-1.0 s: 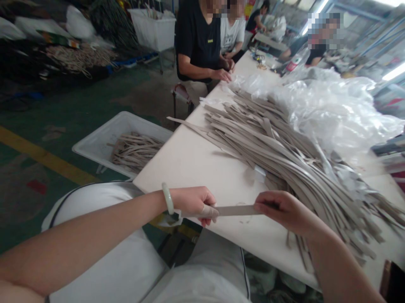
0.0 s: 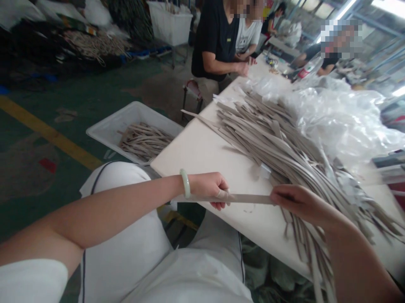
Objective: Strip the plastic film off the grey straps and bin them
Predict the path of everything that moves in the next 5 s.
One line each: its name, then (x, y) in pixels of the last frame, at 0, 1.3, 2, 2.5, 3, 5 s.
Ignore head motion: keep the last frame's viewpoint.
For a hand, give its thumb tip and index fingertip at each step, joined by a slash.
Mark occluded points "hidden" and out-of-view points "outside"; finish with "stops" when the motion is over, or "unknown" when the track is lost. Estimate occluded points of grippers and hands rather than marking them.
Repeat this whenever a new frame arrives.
grey strap in clear film: (250, 199) (245, 190) (236, 181) (241, 141) (208, 158) (164, 143)
left hand: (239, 205)/(230, 207) (231, 194)/(224, 197) (245, 183)/(235, 187) (232, 148)/(225, 160) (212, 119)/(211, 129) (115, 118)/(121, 122)
right hand: (264, 196)/(273, 207) (274, 189)/(281, 200) (243, 180)/(247, 191) (314, 138)/(312, 151) (211, 168)/(203, 179) (194, 155)/(196, 171)

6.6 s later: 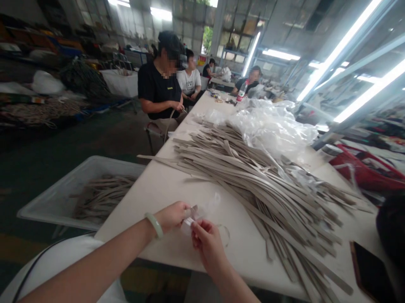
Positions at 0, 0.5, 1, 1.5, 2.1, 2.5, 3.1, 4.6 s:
clear plastic film sleeve: (193, 219) (209, 220) (200, 243) (183, 228) (177, 224) (172, 219) (153, 225) (137, 240)
grey strap: hidden hidden hidden hidden hidden hidden (205, 192) (204, 212)
left hand: (201, 209)/(195, 220) (172, 204)/(170, 204) (195, 232)/(199, 238) (180, 222)/(187, 219) (175, 224)/(177, 225) (185, 214)/(178, 219) (171, 207)/(168, 206) (157, 204)/(155, 215)
right hand: (192, 221)/(193, 230) (214, 206)/(216, 209) (196, 215)/(198, 219) (188, 223)/(186, 226) (188, 213)/(193, 209) (183, 212)/(186, 201) (191, 192)/(188, 196) (186, 213)/(188, 223)

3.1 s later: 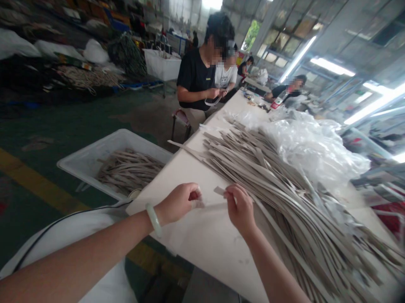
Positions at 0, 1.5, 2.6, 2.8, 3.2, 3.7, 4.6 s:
clear plastic film sleeve: (187, 219) (181, 234) (191, 232) (189, 234) stops
grey strap: (244, 200) (248, 225) (248, 229) (246, 230) (241, 233) (234, 232) (242, 231)
left hand: (205, 206)/(201, 202) (204, 201)/(194, 211) (211, 208)/(205, 206) (212, 208)/(205, 206) (211, 210)/(206, 207) (213, 217)/(206, 217) (211, 213)/(206, 212)
right hand: (227, 196)/(223, 198) (229, 220)/(228, 231) (230, 219)/(228, 232) (231, 219)/(229, 234) (225, 224)/(224, 239) (224, 228)/(225, 240) (229, 222)/(228, 237)

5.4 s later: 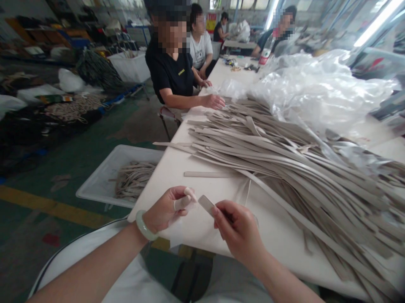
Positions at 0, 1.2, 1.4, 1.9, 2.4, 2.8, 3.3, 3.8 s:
clear plastic film sleeve: (177, 227) (191, 227) (189, 224) (186, 228) (182, 232) (177, 235) (169, 253) (175, 254)
grey strap: (231, 217) (233, 219) (228, 223) (225, 215) (215, 214) (209, 220) (206, 238) (202, 232)
left hand: (194, 198)/(192, 202) (204, 224)/(194, 223) (198, 222)/(188, 222) (197, 228)/(190, 227) (188, 229)/(183, 233) (188, 232)/(184, 236) (196, 242)/(193, 241) (216, 236)/(205, 230)
right hand: (212, 210)/(214, 224) (209, 231)/(213, 234) (224, 226)/(230, 233) (223, 218)/(227, 222) (217, 215)/(220, 219) (214, 220)/(218, 226) (220, 234)/(228, 240) (197, 241)/(207, 244)

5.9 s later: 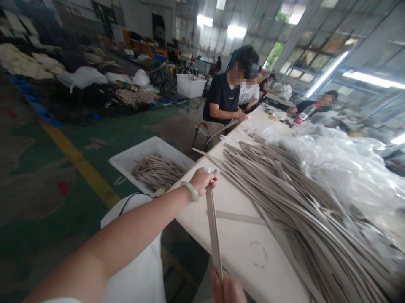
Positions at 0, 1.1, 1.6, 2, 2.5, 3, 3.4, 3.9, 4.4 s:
clear plastic film sleeve: (212, 210) (166, 159) hidden hidden hidden hidden hidden hidden hidden
grey strap: (214, 227) (170, 165) hidden hidden hidden hidden hidden hidden hidden
pile of grey straps: (294, 194) (294, 194) (294, 194) (315, 204) (338, 215) (346, 222) (308, 190) stops
clear plastic film sleeve: hidden hidden hidden hidden (285, 201) (276, 200) (257, 208) (234, 183) (255, 205)
left hand: (223, 169)/(214, 175) (148, 139)/(152, 132) (213, 195)/(222, 193) (252, 223)/(259, 213) (276, 186)/(285, 179) (269, 199)/(271, 198) (256, 209)/(248, 201) unknown
right hand: (206, 273)/(209, 295) (203, 179)/(211, 167) (270, 232)/(272, 225) unknown

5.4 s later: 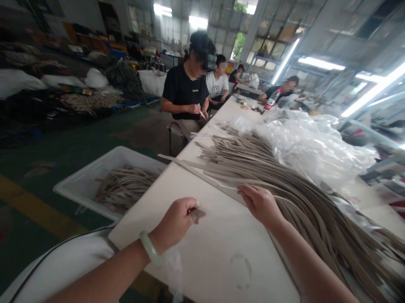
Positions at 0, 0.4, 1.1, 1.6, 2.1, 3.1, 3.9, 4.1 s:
clear plastic film sleeve: (175, 257) (172, 259) (169, 266) (167, 261) (175, 253) (184, 242) (165, 192) (168, 196)
grey strap: (266, 194) (262, 215) (253, 225) (245, 237) (233, 242) (230, 220) (212, 203) (220, 203)
left hand: (205, 211)/(200, 221) (204, 213)/(197, 222) (208, 226)/(203, 229) (205, 248)/(199, 246) (207, 248)/(206, 249) (214, 231)/(212, 236) (204, 205)/(204, 206) (197, 210)/(198, 198)
right hand: (239, 193)/(236, 193) (243, 218)/(245, 223) (234, 228)/(245, 236) (239, 239)/(247, 247) (241, 240)/(242, 249) (232, 219)/(238, 225) (208, 209)/(210, 209) (220, 206)/(223, 211)

